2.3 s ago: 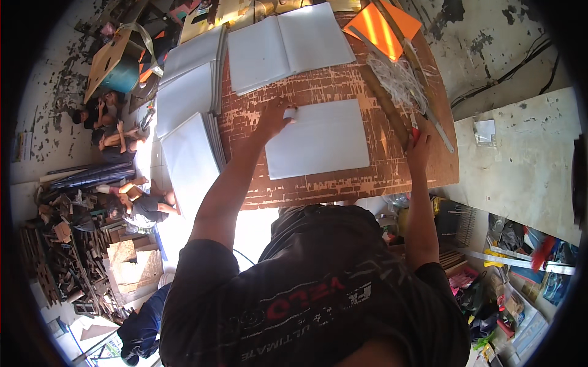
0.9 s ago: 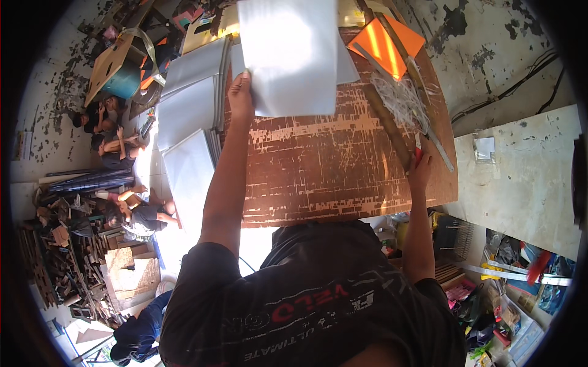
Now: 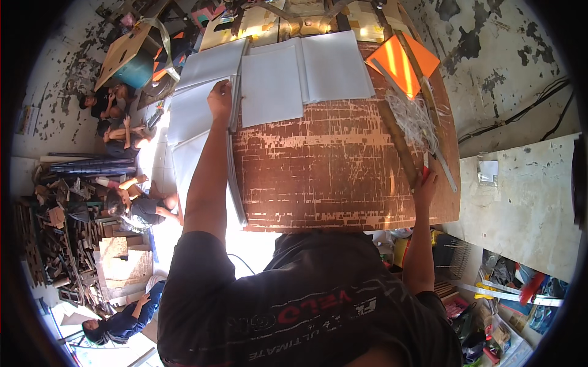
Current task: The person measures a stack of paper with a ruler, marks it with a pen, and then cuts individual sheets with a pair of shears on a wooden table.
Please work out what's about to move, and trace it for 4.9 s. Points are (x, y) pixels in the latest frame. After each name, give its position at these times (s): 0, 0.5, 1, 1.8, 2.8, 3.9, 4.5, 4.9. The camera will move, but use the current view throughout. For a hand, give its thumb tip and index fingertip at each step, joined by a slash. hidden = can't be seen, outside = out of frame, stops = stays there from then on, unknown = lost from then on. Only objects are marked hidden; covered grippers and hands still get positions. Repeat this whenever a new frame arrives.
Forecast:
white paper sheets: (191, 172) (206, 180) (203, 184) (198, 189) (313, 120) (322, 154) (343, 137) (344, 145)
left hand: (229, 80)/(227, 79) (182, 151)/(170, 158) (189, 161)/(169, 172) (215, 142)/(204, 139) (230, 85)/(240, 79) (325, 83)/(331, 82) (314, 78)/(314, 81) (298, 88)/(307, 90)
right hand: (420, 171)/(429, 169) (419, 167)/(429, 163) (420, 166)/(429, 162) (419, 167)/(429, 161) (389, 161)/(394, 120) (302, 215)/(306, 184) (359, 170)/(378, 140) (371, 156)/(368, 146)

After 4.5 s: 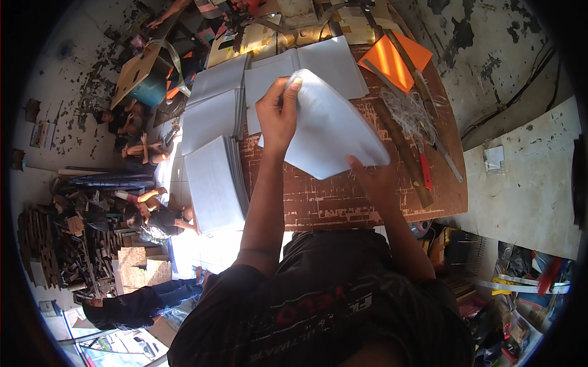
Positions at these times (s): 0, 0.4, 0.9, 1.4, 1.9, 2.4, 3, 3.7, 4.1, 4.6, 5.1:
white paper sheets: (326, 128) (338, 141) (348, 169) (339, 184) (340, 187) (341, 188) (356, 140) (357, 142) (330, 173) (335, 172) (330, 173)
left hand: (295, 80)/(298, 83) (292, 93)/(301, 95) (328, 164)/(327, 147) (335, 169)/(334, 154) (335, 169)/(332, 155) (334, 169)/(333, 155) (333, 139)/(336, 131) (323, 128)/(321, 123) (319, 148)/(316, 141) (303, 151)/(292, 138) (286, 166)/(268, 166)
right hand: (347, 160)/(365, 132) (366, 150)/(364, 142) (373, 164)/(375, 149) (365, 165)/(359, 144) (359, 175)/(348, 161) (350, 181)/(353, 157) (387, 135)/(391, 125) (390, 147)/(393, 137) (357, 191)/(360, 183) (420, 156)/(421, 157) (424, 141)/(432, 136)

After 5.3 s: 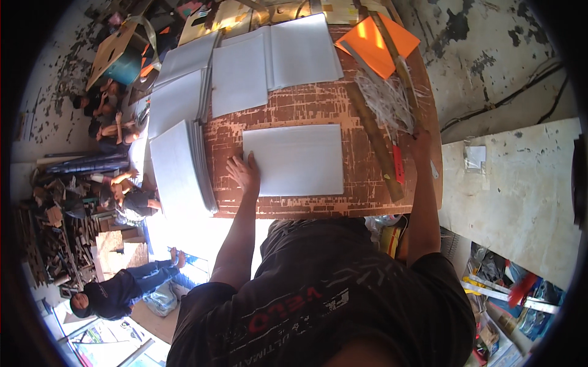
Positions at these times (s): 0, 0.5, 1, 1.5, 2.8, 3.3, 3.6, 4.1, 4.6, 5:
long steel ruler: (398, 103) (398, 103) (400, 108) (405, 102) (439, 141) (345, 137) (332, 130) (330, 132) stops
black pen: (415, 130) (444, 141) (430, 150) (426, 143) hidden hidden (388, 120) (384, 122) (372, 121) (361, 117)
left hand: (251, 151)/(232, 152) (253, 151)/(243, 151) (254, 150)/(242, 151) (249, 148)/(238, 150) (248, 164)/(240, 166) (245, 148)/(239, 149) (253, 133)/(237, 138) stops
right hand: (410, 132)/(414, 129) (454, 137)/(452, 139) (422, 146)/(428, 142) (420, 141)/(426, 134) (506, 175)/(507, 182) (396, 129)/(405, 125) (376, 121)/(388, 122) (375, 123)/(381, 116) (378, 104)/(365, 116) (348, 117)/(350, 119)

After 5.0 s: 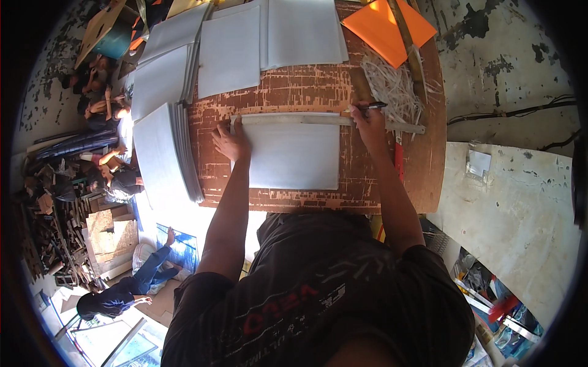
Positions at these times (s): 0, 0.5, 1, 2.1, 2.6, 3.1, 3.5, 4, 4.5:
long steel ruler: (329, 120) (329, 120) (329, 120) (333, 116) (324, 166) (326, 177) stops
black pen: (366, 107) (355, 106) (354, 104) (356, 130) (359, 178) (355, 185) (357, 184) (351, 187) (365, 177)
left hand: (239, 115)/(227, 120) (240, 116)/(227, 120) (239, 116)/(228, 120) (221, 152)/(222, 156) (230, 176)/(227, 176) stops
right hand: (351, 106)/(353, 108) (342, 108)/(345, 108) (340, 108)/(346, 108) (352, 120)/(352, 110) (359, 168)/(352, 157) (351, 178)/(349, 165) (357, 179)/(350, 166) (347, 181)/(347, 167) (355, 170)/(354, 162)

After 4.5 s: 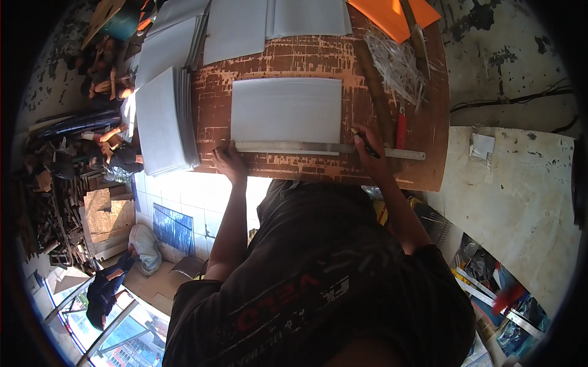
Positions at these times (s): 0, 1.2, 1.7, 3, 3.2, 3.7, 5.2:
long steel ruler: (326, 148) (326, 148) (326, 148) (413, 92) stops
black pen: (366, 144) (351, 132) (355, 156) (415, 125) stops
wide brown straightedge: (378, 99) (378, 99) (378, 99) (378, 99) (378, 99) (378, 109) (329, 126)
left hand: (232, 141)/(227, 144) (231, 142)/(224, 144) (230, 141)/(226, 144) (265, 114)/(259, 105) (315, 113)/(318, 99) (327, 119)/(330, 105) (334, 109)/(335, 86)
right hand: (356, 137)/(355, 129) (342, 138)/(342, 136) (356, 151)/(349, 137) (417, 128)/(423, 116) (389, 161)/(405, 157) (383, 162)/(399, 157) (336, 177)/(336, 179)

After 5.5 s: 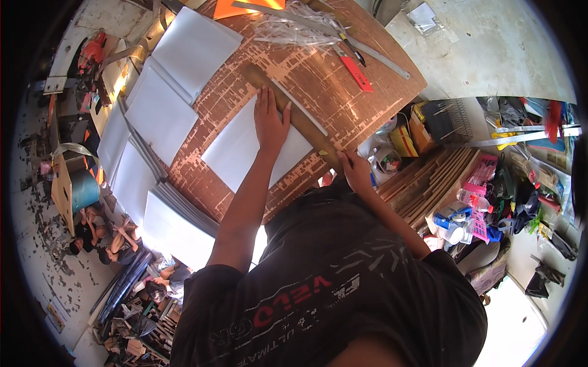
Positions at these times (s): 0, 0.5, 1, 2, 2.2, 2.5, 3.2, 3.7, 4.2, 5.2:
red utility knife: (356, 72) (356, 72) (356, 72) (356, 72) (356, 72) (356, 72) (348, 64) (365, 96) (354, 130) (353, 152)
right hand: (341, 152)/(341, 152) (340, 152)/(346, 160) (340, 151)/(346, 158) (339, 150)/(348, 159) (340, 150)/(348, 160) (342, 149)/(350, 159) (343, 72)/(354, 59) (359, 99)/(364, 96) (342, 133)/(351, 131) (340, 155)/(354, 156)

